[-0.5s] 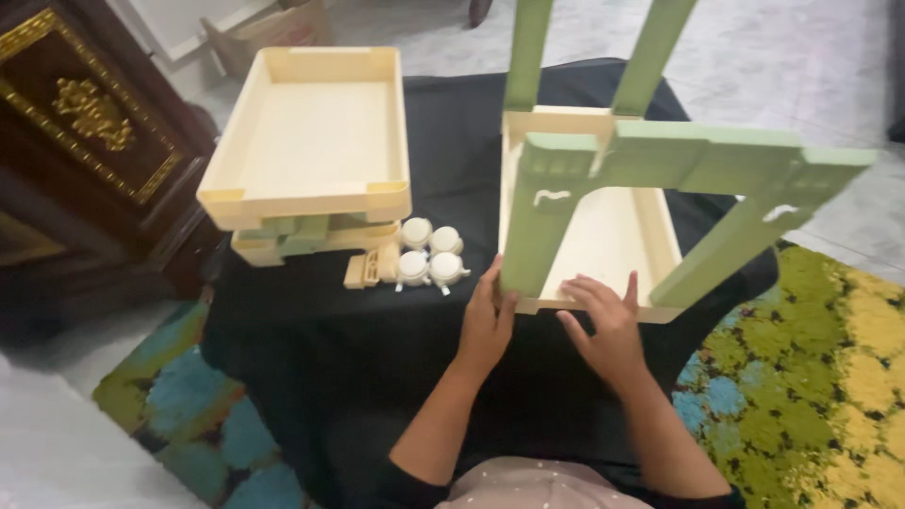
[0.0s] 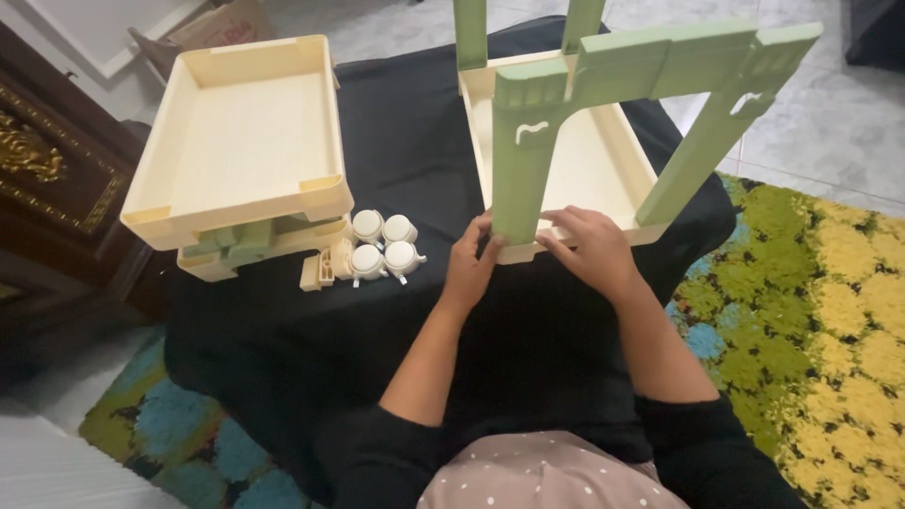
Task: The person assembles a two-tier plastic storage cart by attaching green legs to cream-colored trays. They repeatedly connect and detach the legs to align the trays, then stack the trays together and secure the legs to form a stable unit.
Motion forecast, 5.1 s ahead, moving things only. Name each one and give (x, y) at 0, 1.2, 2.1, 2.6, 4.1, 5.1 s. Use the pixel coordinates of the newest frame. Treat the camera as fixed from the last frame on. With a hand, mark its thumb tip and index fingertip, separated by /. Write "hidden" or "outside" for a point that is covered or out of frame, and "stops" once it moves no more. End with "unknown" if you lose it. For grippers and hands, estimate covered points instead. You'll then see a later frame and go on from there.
green plastic cart leg: (526, 148) (537, 145) (534, 141) (533, 143) (502, 127) (280, 113)
left hand: (506, 236)/(502, 215) (511, 241)/(508, 221) (509, 237)/(506, 216) (507, 239)/(498, 214) (500, 234)/(497, 220) (321, 175)/(254, 133)
right hand: (541, 239)/(543, 220) (537, 237)/(539, 218) (534, 237)/(534, 217) (539, 239)/(535, 215) (536, 232)/(530, 209) (342, 218)/(331, 128)

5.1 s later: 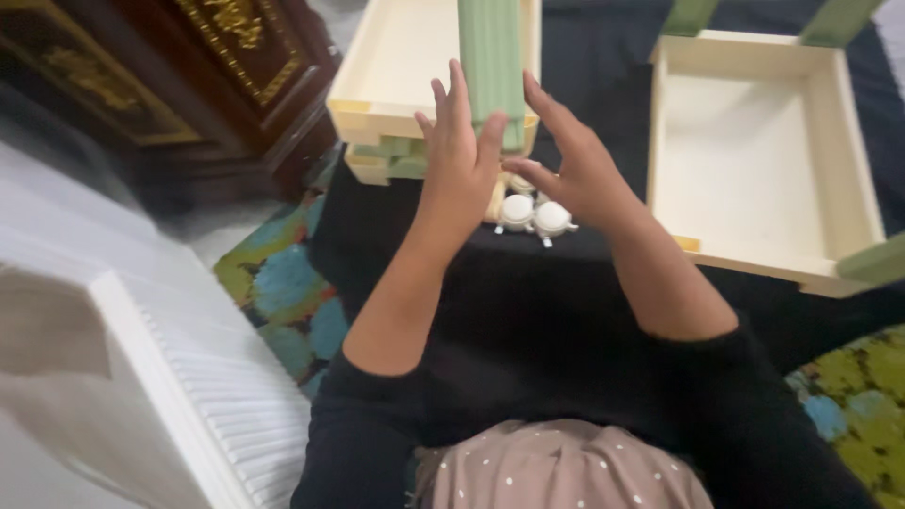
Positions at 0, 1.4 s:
green plastic cart leg: (491, 49) (406, 48)
left hand: (502, 121)/(453, 65) (437, 98)/(417, 71)
right hand: (506, 170)/(529, 76) (473, 136)/(479, 94)

